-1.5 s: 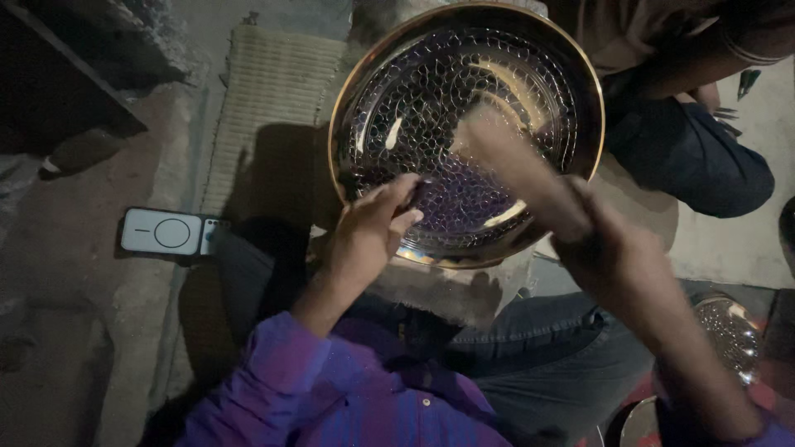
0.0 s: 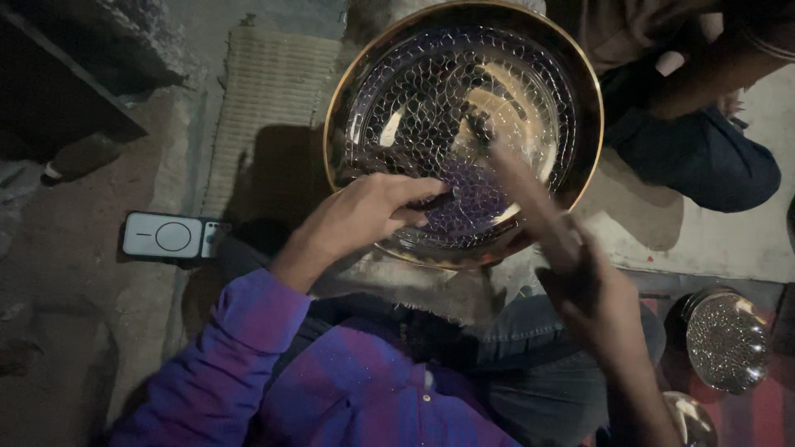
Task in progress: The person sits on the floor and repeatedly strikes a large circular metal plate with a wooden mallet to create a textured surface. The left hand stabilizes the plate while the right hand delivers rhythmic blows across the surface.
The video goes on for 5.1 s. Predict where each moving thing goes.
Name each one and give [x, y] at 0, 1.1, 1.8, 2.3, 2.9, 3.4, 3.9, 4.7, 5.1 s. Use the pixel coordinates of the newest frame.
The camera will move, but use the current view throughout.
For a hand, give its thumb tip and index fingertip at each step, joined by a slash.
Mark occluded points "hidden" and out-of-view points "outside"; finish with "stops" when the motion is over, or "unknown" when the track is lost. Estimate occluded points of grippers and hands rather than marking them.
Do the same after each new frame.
large round hammered metal plate: [463, 133] [465, 133] [467, 134] [466, 135] [448, 129] [448, 129] [448, 129] [456, 166] [456, 168]
flat wooden mallet stick: [537, 209] [499, 165] [586, 201] [517, 225] [645, 319] [597, 282] [594, 282] [549, 246] [534, 206]
small dark metal punch: [435, 200] [395, 191] [435, 201] [443, 202] [229, 249] [275, 228] [315, 231] [435, 235] [442, 237]
left hand: [429, 221]/[446, 183] [406, 207]/[391, 175] [419, 220]/[450, 184] [413, 222]/[447, 192] [263, 262]/[244, 239] [298, 241]/[288, 216] [336, 238]/[329, 213] [447, 258]/[438, 223] [447, 263]/[438, 232]
right hand: [540, 275]/[571, 218] [543, 219]/[555, 153] [557, 278]/[590, 226] [548, 288]/[562, 231] [594, 364]/[626, 334] [560, 318]/[603, 288] [555, 317]/[598, 284] [576, 322]/[583, 263] [565, 272]/[567, 218]

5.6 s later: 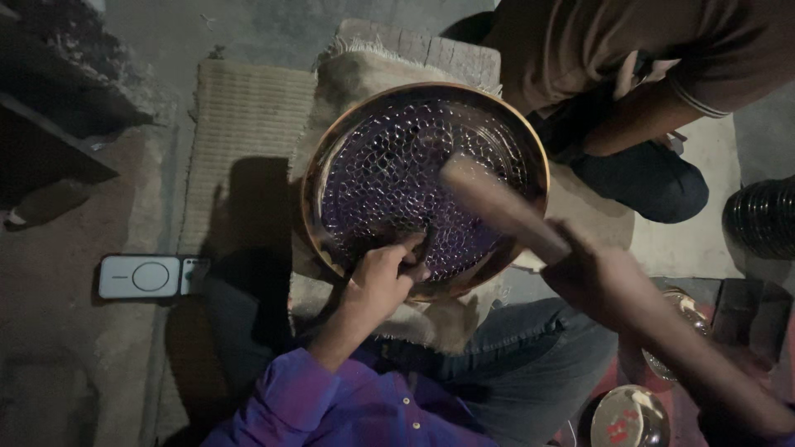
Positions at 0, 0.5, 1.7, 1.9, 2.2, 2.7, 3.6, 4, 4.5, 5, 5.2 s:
flat wooden mallet stick: [506, 209] [489, 217] [487, 236] [524, 167] [524, 191] [489, 261] [494, 262] [484, 251] [494, 207] [496, 222] [494, 242]
small dark metal punch: [425, 243] [419, 248] [417, 255] [399, 251] [408, 253] [411, 260] [421, 262] [415, 259] [404, 250] [411, 254] [416, 256]
left hand: [428, 270]/[423, 232] [423, 275]/[412, 243] [425, 278]/[410, 255] [417, 272]/[398, 251] [421, 278]/[405, 244] [414, 282]/[410, 247] [419, 282]/[422, 250] [416, 276]/[409, 254] [409, 276]/[399, 254] [420, 279]/[408, 247] [423, 282]/[410, 249]
right hand: [551, 276]/[549, 236] [555, 272]/[552, 224] [571, 251]/[558, 221] [555, 234]/[569, 179] [531, 252]/[552, 219] [519, 331]/[525, 276] [540, 325]/[549, 254] [546, 273]/[547, 242] [540, 282]/[525, 215] [552, 286]/[543, 217] [551, 295]/[542, 227]

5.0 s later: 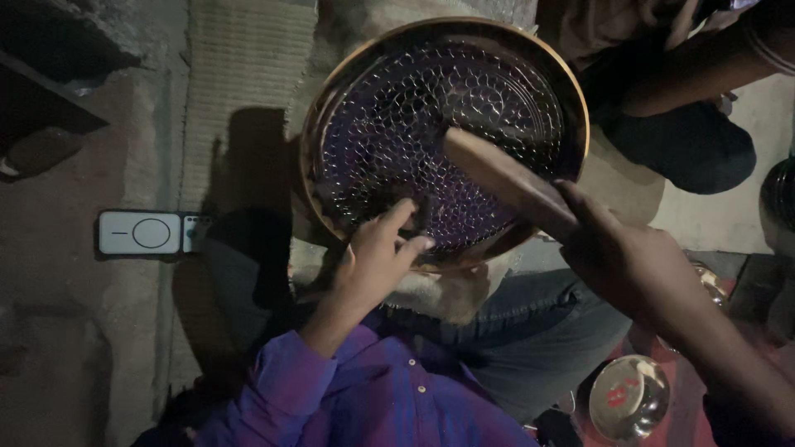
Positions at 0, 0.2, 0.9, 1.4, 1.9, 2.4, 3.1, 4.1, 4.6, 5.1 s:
flat wooden mallet stick: [511, 184] [508, 205] [547, 184] [515, 160] [488, 184] [521, 123] [563, 191] [528, 159] [488, 186] [505, 155]
small dark metal punch: [420, 215] [426, 216] [441, 220] [426, 214] [421, 216] [386, 207] [432, 219] [427, 216] [417, 212] [415, 209]
left hand: [429, 240]/[417, 207] [431, 243]/[419, 209] [436, 244]/[430, 226] [433, 240]/[421, 213] [432, 240]/[418, 215] [407, 227]/[390, 204] [430, 242]/[433, 210] [426, 237]/[422, 209] [421, 239]/[412, 211] [419, 238]/[405, 211]
right hand: [564, 252]/[562, 180] [562, 261]/[560, 191] [561, 271]/[571, 200] [571, 246]/[558, 179] [562, 232]/[550, 162] [553, 196]/[573, 131] [552, 279]/[578, 211] [546, 247]/[541, 171] [569, 243]/[553, 172] [554, 235]/[546, 161]

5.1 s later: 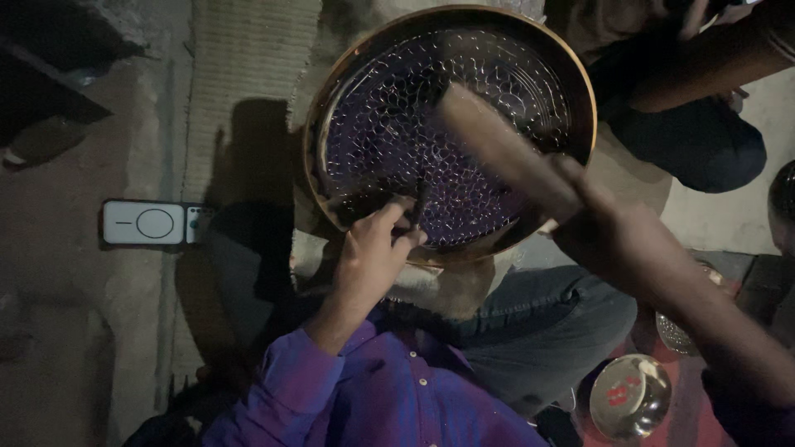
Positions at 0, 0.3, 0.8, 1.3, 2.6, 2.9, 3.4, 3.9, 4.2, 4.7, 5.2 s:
flat wooden mallet stick: [511, 151] [537, 137] [516, 212] [540, 208] [493, 209] [496, 209] [519, 203] [560, 184] [562, 193] [547, 218] [525, 190]
small dark metal punch: [419, 205] [383, 202] [420, 213] [428, 215] [417, 211] [418, 211] [412, 212] [419, 218] [431, 226] [436, 221] [433, 217]
left hand: [422, 234]/[409, 206] [399, 227]/[385, 208] [419, 236]/[420, 200] [420, 236]/[423, 203] [411, 234]/[411, 203] [411, 235]/[411, 204] [419, 236]/[412, 209] [423, 242]/[419, 210] [432, 246]/[433, 213] [431, 245]/[432, 213] [430, 238]/[430, 210]
right hand: [558, 232]/[551, 158] [550, 219]/[585, 153] [517, 290]/[545, 226] [537, 294]/[567, 221] [551, 268]/[548, 209] [541, 277]/[544, 203] [553, 281]/[563, 212] [553, 274]/[576, 214] [568, 283]/[587, 220] [570, 295]/[586, 238] [574, 257]/[575, 197]

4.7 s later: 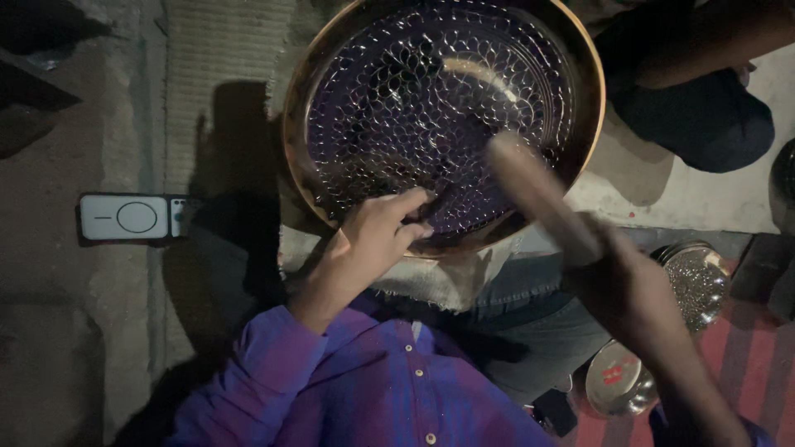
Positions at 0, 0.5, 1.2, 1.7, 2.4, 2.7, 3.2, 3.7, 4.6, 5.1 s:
flat wooden mallet stick: [544, 200] [523, 171] [555, 145] [508, 188] [542, 206] [528, 200] [525, 209] [575, 146] [495, 160] [532, 148]
small dark metal punch: [432, 205] [429, 201] [428, 195] [420, 197] [422, 201] [429, 199] [443, 206] [426, 196] [409, 194] [408, 191]
left hand: [428, 230]/[428, 197] [426, 222]/[425, 193] [424, 223]/[417, 202] [421, 218]/[412, 196] [424, 223]/[423, 182] [429, 227]/[429, 187] [435, 227]/[440, 196] [422, 219]/[420, 189] [416, 220]/[403, 195] [417, 220]/[403, 183]
right hand: [567, 276]/[584, 219] [571, 239]/[573, 178] [572, 237]/[583, 185] [584, 238]/[585, 184] [536, 280]/[559, 228] [554, 274]/[571, 227] [556, 266]/[566, 225] [560, 246]/[579, 179] [562, 214]/[560, 157] [522, 221]/[547, 181]

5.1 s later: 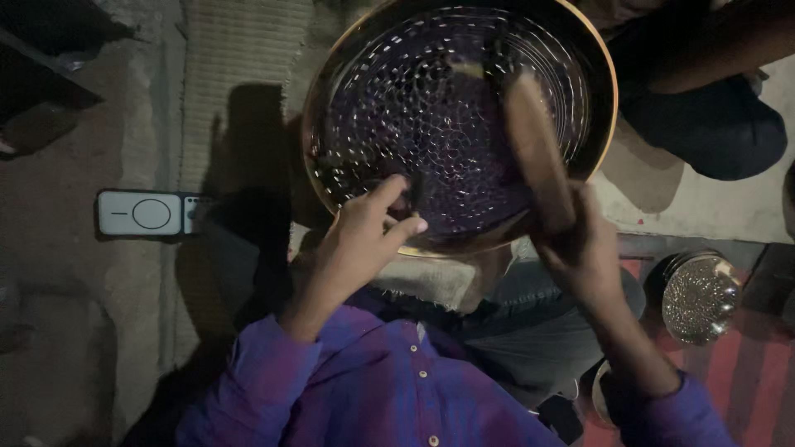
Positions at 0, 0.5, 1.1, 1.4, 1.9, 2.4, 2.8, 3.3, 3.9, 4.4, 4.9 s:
flat wooden mallet stick: [539, 154] [521, 218] [514, 233] [559, 212] [501, 168] [524, 153] [522, 199] [517, 202] [549, 179] [518, 135] [509, 153]
small dark metal punch: [415, 195] [433, 209] [440, 215] [431, 209] [410, 192] [414, 193] [421, 206] [433, 209] [434, 203] [421, 195] [426, 196]
left hand: [423, 223]/[410, 186] [427, 229]/[433, 193] [430, 232]/[443, 201] [425, 228]/[430, 193] [413, 220]/[404, 190] [412, 222]/[404, 190] [432, 225]/[420, 193] [433, 231]/[431, 201] [430, 225]/[426, 197] [429, 226]/[417, 203] [429, 227]/[417, 202]
right hand: [529, 226]/[554, 187] [538, 289]/[559, 246] [542, 302]/[564, 246] [554, 293]/[577, 235] [555, 239]/[561, 187] [545, 236]/[552, 179] [565, 259]/[576, 221] [559, 261]/[570, 218] [569, 257]/[583, 206] [582, 216]/[578, 163] [564, 221]/[560, 165]

